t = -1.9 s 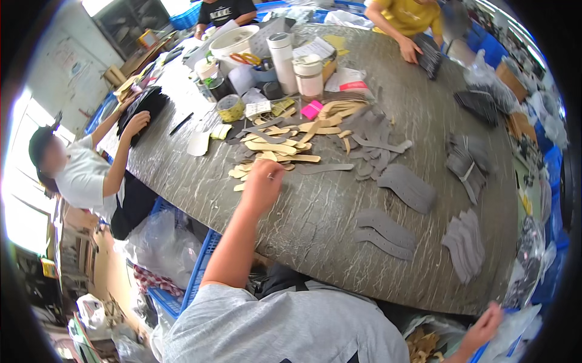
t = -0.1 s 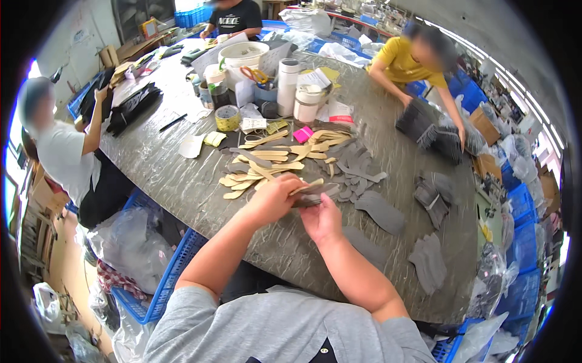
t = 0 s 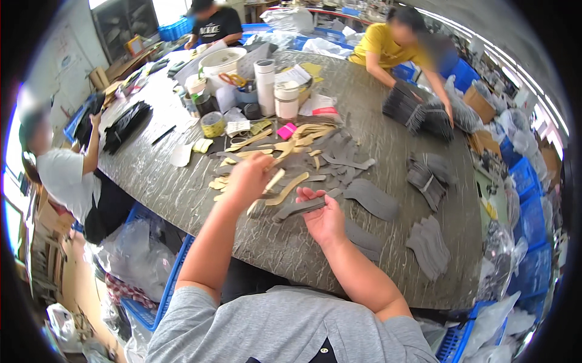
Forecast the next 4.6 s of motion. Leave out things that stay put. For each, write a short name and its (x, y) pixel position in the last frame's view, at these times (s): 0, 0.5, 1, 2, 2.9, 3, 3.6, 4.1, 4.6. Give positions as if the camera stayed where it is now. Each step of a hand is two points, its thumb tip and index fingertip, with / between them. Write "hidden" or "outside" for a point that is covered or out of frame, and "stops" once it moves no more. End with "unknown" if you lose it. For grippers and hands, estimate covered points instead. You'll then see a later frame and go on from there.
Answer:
bunch of grey adhesive strips with tan backing: (305, 206) (328, 221) (324, 220) (370, 212) (364, 219) (357, 217) (397, 223) (417, 228) (385, 225)
left hand: (275, 174)/(274, 164) (335, 210)/(331, 203) (336, 200)/(332, 195) (292, 212)/(294, 204) (330, 199)/(333, 197) (354, 204)/(354, 202) (333, 204)/(335, 207) (410, 232)/(411, 227) (367, 229)/(367, 219)
right hand: (323, 194)/(317, 191) (352, 202)/(346, 195) (352, 205)/(345, 202) (385, 203)/(381, 203) (359, 213)/(362, 206) (345, 216)/(348, 209) (415, 213)/(410, 211) (410, 219)/(406, 214) (397, 216)/(389, 214)

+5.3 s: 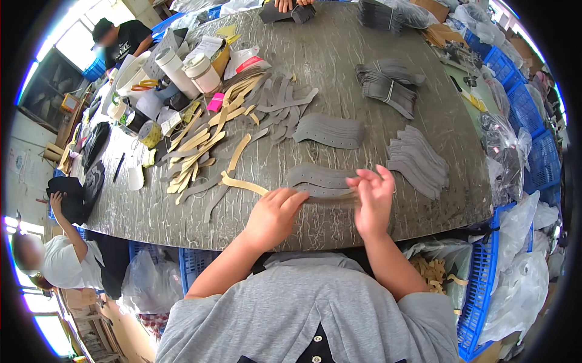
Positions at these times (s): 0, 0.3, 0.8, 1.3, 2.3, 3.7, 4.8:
bunch of grey adhesive strips with tan backing: (326, 200) (315, 217) (302, 198) (263, 221) (288, 206) hidden hidden
left hand: (299, 207)/(307, 191) (298, 225)/(304, 204) (285, 200)/(274, 178) (248, 171)/(264, 167) (304, 211)/(299, 178) (304, 197)/(306, 191) (293, 204)/(289, 203)
right hand: (358, 184)/(361, 173) (329, 227)/(327, 212) (324, 218)/(320, 202) (311, 220)/(319, 178) (295, 209)/(291, 211) (326, 200)/(324, 203) (357, 203)/(357, 194)

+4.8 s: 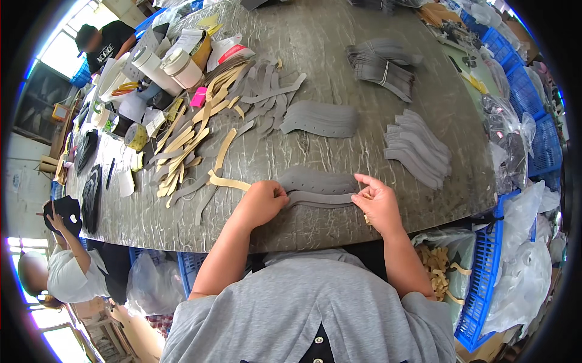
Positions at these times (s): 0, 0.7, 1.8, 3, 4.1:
grey curved eyelet panel: (320, 197) (319, 199) (315, 199) (411, 170) (411, 170)
thin grey adhesive strip: (320, 199) (319, 201) (315, 201) (410, 171) (410, 171)
left hand: (285, 200)/(281, 199) (284, 202)/(280, 200) (286, 201)/(282, 198) (331, 255)/(328, 185) (277, 188)/(274, 190)
right hand: (353, 196)/(354, 187) (352, 199)/(355, 186) (344, 201)/(348, 190) (302, 219)/(299, 218) (360, 183)/(360, 188)

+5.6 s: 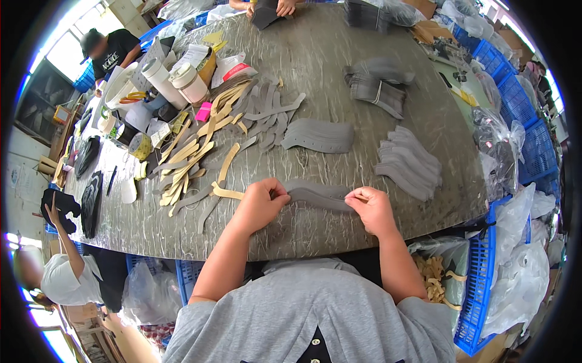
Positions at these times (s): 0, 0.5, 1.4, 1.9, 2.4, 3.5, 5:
bunch of grey adhesive strips with tan backing: hidden (265, 213) (296, 205) (279, 209) (264, 213) (250, 192) hidden
grey curved eyelet panel: (318, 200) (391, 178) stops
thin grey adhesive strip: (318, 202) (389, 180) stops
thin grey adhesive strip: hidden hidden hidden hidden hidden (322, 216) (313, 193)
tan backing paper: hidden hidden (323, 207) (326, 245) (325, 213) (357, 217) hidden
left hand: (283, 198)/(282, 192) (336, 233)/(326, 183) (296, 234)/(308, 168) (314, 265)/(317, 180) (319, 267)/(321, 185) (294, 217)/(297, 218) (280, 192)/(277, 192)
right hand: (350, 199)/(351, 197) (338, 209)/(335, 204) (306, 211)/(302, 211) (303, 220)/(302, 222) (307, 218)/(306, 220) (382, 196)/(380, 197) (344, 197)/(347, 193)

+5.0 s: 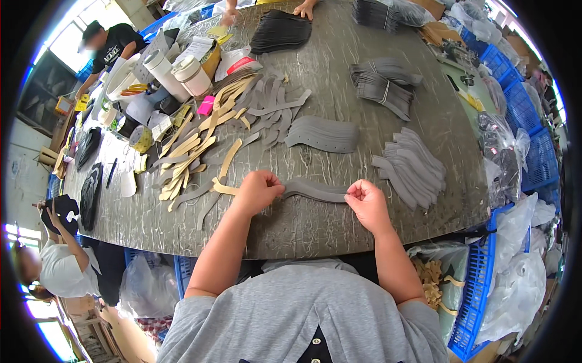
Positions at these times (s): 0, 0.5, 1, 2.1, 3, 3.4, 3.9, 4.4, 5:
bunch of grey adhesive strips with tan backing: hidden hidden hidden hidden (257, 216) hidden hidden hidden (255, 192)
grey curved eyelet panel: (316, 192) (317, 192) (316, 192) (379, 178) (405, 177) stops
thin grey adhesive strip: (316, 192) (317, 195) (316, 194) (377, 179) (404, 179) stops
thin grey adhesive strip: hidden hidden hidden hidden hidden hidden hidden (310, 214) (330, 230)
left hand: (282, 190)/(278, 190) (283, 192)/(278, 191) (283, 192)/(277, 191) (283, 189)/(279, 165) (327, 255)/(325, 185) (312, 207)/(308, 173) (313, 262)/(317, 173) (307, 209)/(307, 178) (315, 214)/(319, 205)
right hand: (346, 197)/(349, 193) (346, 197)/(350, 194) (346, 195)/(351, 193) (373, 186)/(376, 176) (300, 219)/(297, 218) (312, 211)/(311, 214) (305, 211)/(300, 213) (318, 205)/(314, 208) (328, 204)/(323, 206)

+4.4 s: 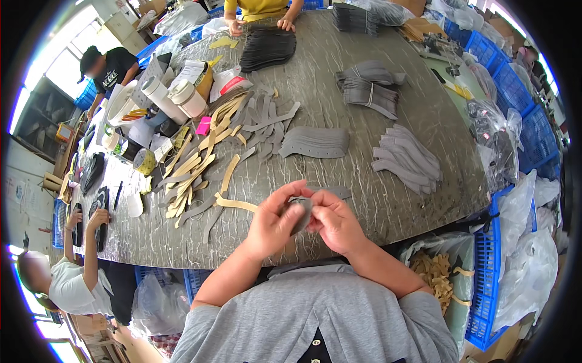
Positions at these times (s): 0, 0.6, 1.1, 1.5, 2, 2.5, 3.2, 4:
bunch of grey adhesive strips with tan backing: hidden (253, 201) hidden hidden hidden hidden hidden (259, 218)
grey curved eyelet panel: (329, 192) (329, 192) (329, 192) (329, 192) (310, 190) (310, 193) (316, 187) (403, 170)
thin grey adhesive strip: (303, 214) (325, 229) (307, 193) (313, 195) (314, 197) (313, 197) (316, 190) (403, 172)
tan backing paper: hidden hidden (388, 210) (361, 219) (363, 221) hidden hidden hidden
left hand: (302, 211)/(301, 184) (310, 216)/(312, 207) (273, 197)/(270, 198) (283, 197)/(279, 198) (284, 199)/(280, 197) (285, 198)/(280, 197) (293, 195)/(293, 186) (326, 248)/(312, 181)
right hand: (313, 208)/(309, 211) (323, 206)/(319, 209) (379, 175)/(383, 170) (341, 188)/(347, 188) (342, 191)/(348, 189) (338, 194)/(335, 187) (334, 189)/(335, 182) (300, 219)/(297, 217)

